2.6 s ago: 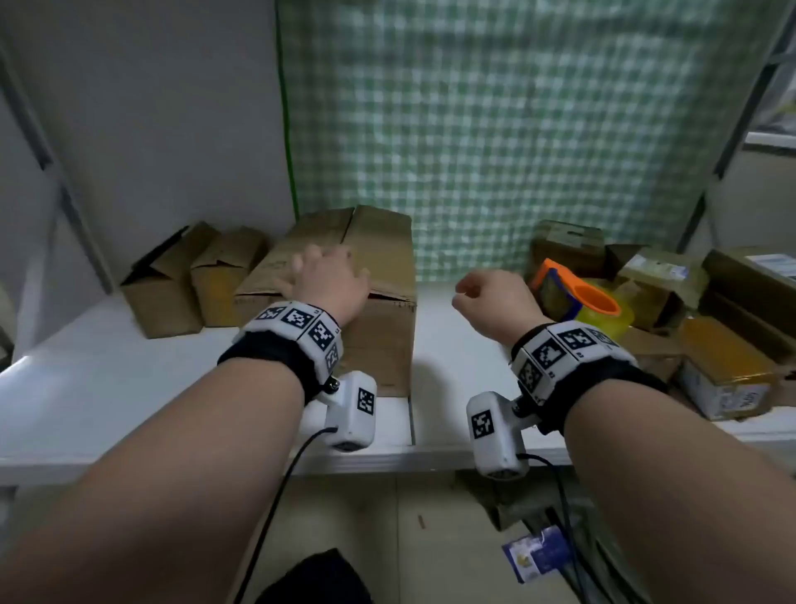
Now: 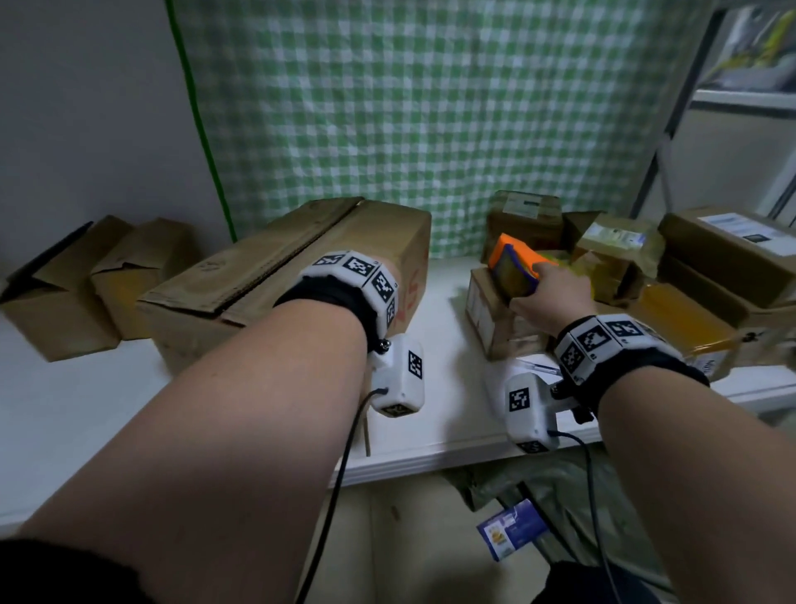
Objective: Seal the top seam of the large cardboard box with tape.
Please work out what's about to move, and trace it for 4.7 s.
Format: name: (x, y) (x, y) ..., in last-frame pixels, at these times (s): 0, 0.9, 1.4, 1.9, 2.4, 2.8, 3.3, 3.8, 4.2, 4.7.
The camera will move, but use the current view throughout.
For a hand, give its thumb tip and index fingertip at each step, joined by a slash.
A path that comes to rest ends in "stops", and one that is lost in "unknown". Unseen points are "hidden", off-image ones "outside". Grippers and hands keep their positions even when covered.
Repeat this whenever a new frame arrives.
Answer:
large cardboard box with red KANS lettering: hidden (287, 291) (322, 353) (320, 350) (371, 359) (359, 368) stops
blue and orange tape dispenser with tape roll: (522, 266) (494, 225) (320, 233) (306, 243) (278, 230) (245, 232) (259, 232) (255, 228) (256, 226) (254, 238)
right hand: (514, 304)/(528, 281) (492, 248)/(517, 243) (334, 197)/(357, 219) (330, 194)/(345, 226) (290, 170)/(310, 204) (239, 171)/(273, 207) (266, 170)/(290, 208) (262, 164)/(283, 205) (267, 163)/(281, 202) (252, 184)/(266, 213)

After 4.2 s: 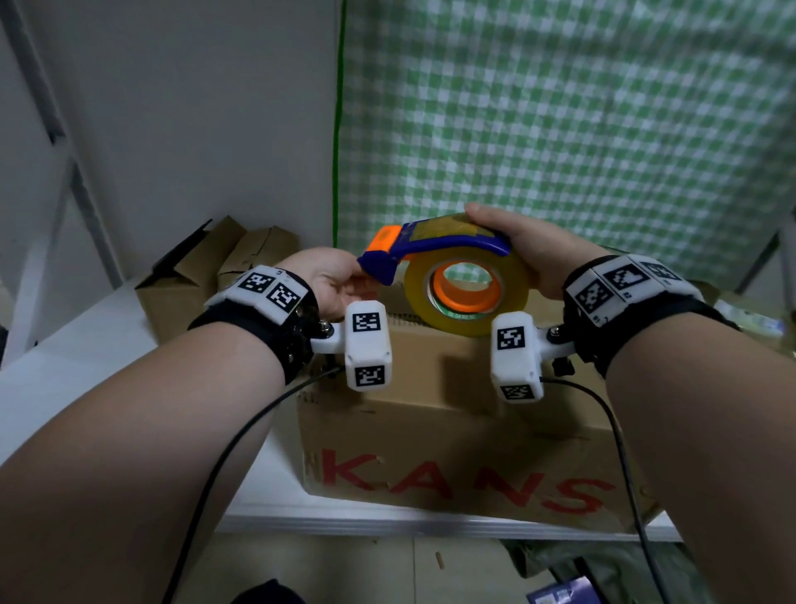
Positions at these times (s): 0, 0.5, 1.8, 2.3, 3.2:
blue and orange tape dispenser with tape roll: (453, 271) (456, 285) (407, 303) (392, 315) (422, 254)
left hand: (371, 285)/(374, 279) (270, 284)/(272, 282) (297, 331)/(291, 338) (313, 344)/(311, 350) (276, 269)/(316, 300)
right hand: (458, 208)/(453, 244) (438, 226)/(441, 254) (378, 298)/(391, 276) (358, 294)/(326, 300) (350, 329)/(323, 296)

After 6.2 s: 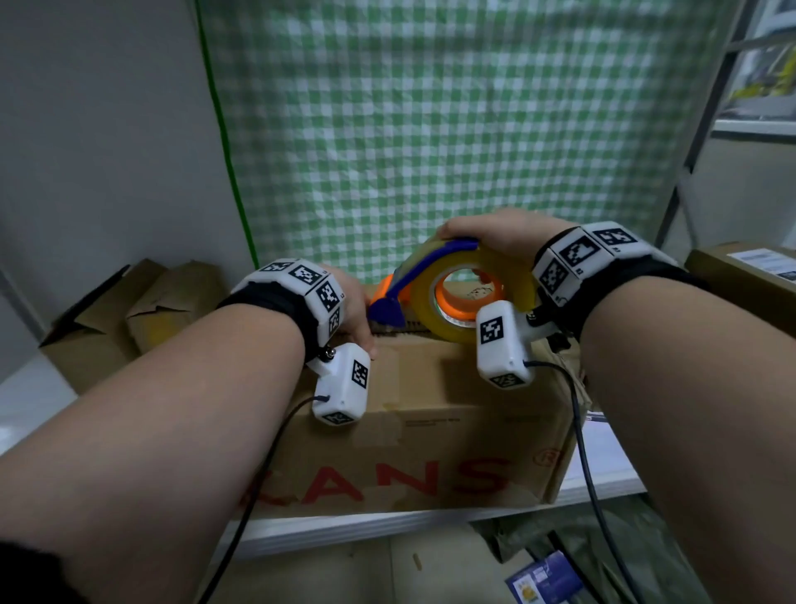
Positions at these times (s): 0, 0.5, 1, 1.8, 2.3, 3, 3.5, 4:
large cardboard box with red KANS lettering: (410, 411) (410, 411) (405, 397) (366, 389) (340, 383) (330, 373) (364, 374) (342, 378)
blue and orange tape dispenser with tape roll: (454, 289) (525, 286) (505, 290) (474, 294) (423, 293) (451, 294) (543, 334) (500, 367)
right hand: (434, 237)/(453, 264) (501, 241)/(516, 260) (477, 242)/(516, 256) (440, 246)/(491, 257) (391, 226)/(424, 259) (435, 231)/(451, 267) (536, 266)/(552, 306) (509, 297)/(515, 338)

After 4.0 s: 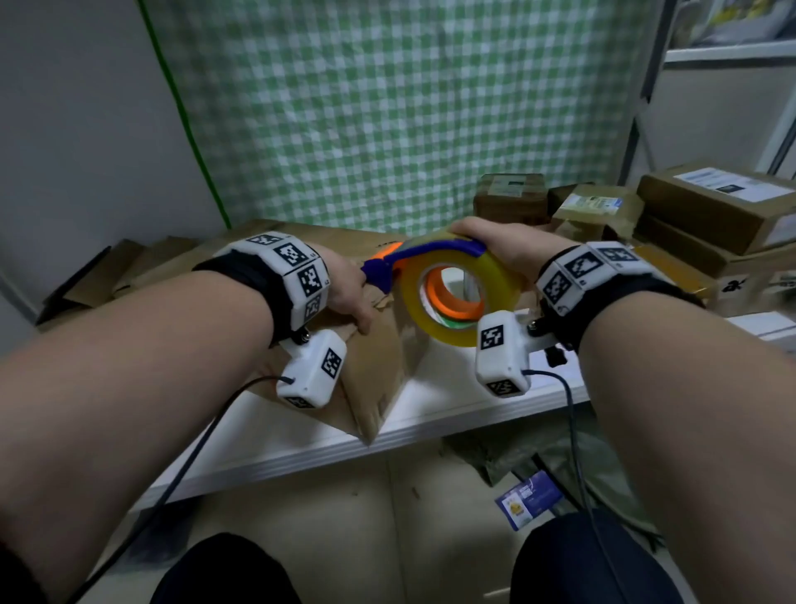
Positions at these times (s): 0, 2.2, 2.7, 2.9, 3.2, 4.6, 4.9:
large cardboard box with red KANS lettering: (317, 324) (290, 302) (290, 302) (290, 302) (293, 305) (311, 323) (318, 322)
blue and orange tape dispenser with tape roll: (444, 288) (398, 339) (357, 381) (344, 395) (351, 364) (254, 286) (269, 304)
right hand: (446, 222)/(456, 260) (426, 240)/(433, 244) unknown

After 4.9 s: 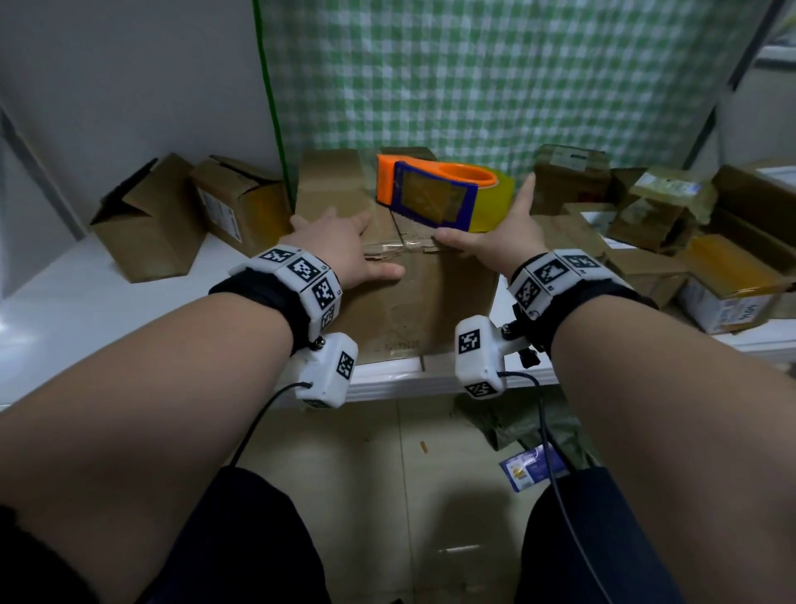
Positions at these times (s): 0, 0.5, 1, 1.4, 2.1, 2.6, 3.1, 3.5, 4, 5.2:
large cardboard box with red KANS lettering: (396, 259) (423, 266) (423, 267) (438, 256) stops
blue and orange tape dispenser with tape roll: (443, 193) (443, 193) (443, 193) (478, 202) (532, 169) (506, 150) (492, 139) (489, 142) (494, 142) (496, 177)
left hand: (408, 269)/(368, 208) (436, 279)/(403, 211) (445, 271)/(399, 211) (449, 281)/(396, 226) (388, 120)/(409, 180) (388, 159)/(401, 171) (379, 179)/(392, 181) (375, 185)/(389, 181) (377, 191)/(388, 187) (310, 215)/(322, 209)
right hand: (439, 231)/(535, 175) (442, 254)/(556, 172) (452, 232)/(536, 179) (470, 214)/(505, 184) (491, 138)/(503, 154) (513, 84)/(501, 130) (460, 158)/(503, 85) (465, 170)/(489, 89) (456, 133)/(482, 101) (449, 130)/(472, 168)

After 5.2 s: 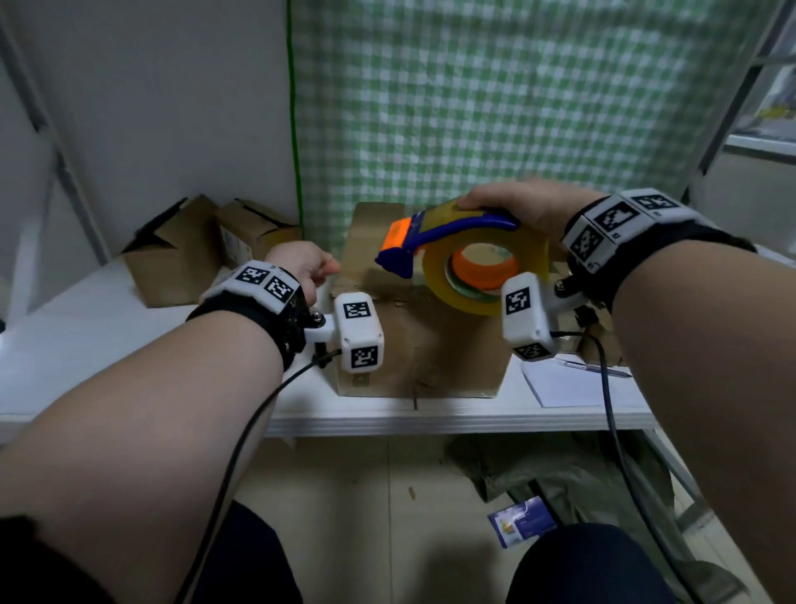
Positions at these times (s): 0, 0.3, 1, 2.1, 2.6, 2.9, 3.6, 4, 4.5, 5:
large cardboard box with red KANS lettering: (420, 305) (420, 305) (420, 305) (420, 305) (420, 305) (420, 305) (420, 305) (420, 305) (420, 305) (394, 278)
blue and orange tape dispenser with tape roll: (470, 255) (474, 254) (506, 257) (446, 268) (440, 268) (446, 276) (445, 282) (447, 282) (443, 285) (416, 283)
left hand: (324, 259)/(335, 255) (348, 254)/(356, 250) (345, 268)/(344, 278) (305, 269)/(308, 282) (312, 278)/(315, 295) (323, 286)/(325, 300) (325, 301)/(324, 310) (310, 270)/(334, 278) (348, 302)/(357, 252) (331, 270)/(341, 264)
right hand: (447, 203)/(467, 231) (458, 202)/(479, 226) (475, 208)/(504, 226) (423, 220)/(447, 237) (422, 221)/(445, 234) (434, 231)/(447, 234) (451, 234)/(455, 238) (437, 238)/(453, 242) (450, 235)/(453, 253) (404, 231)/(424, 272)

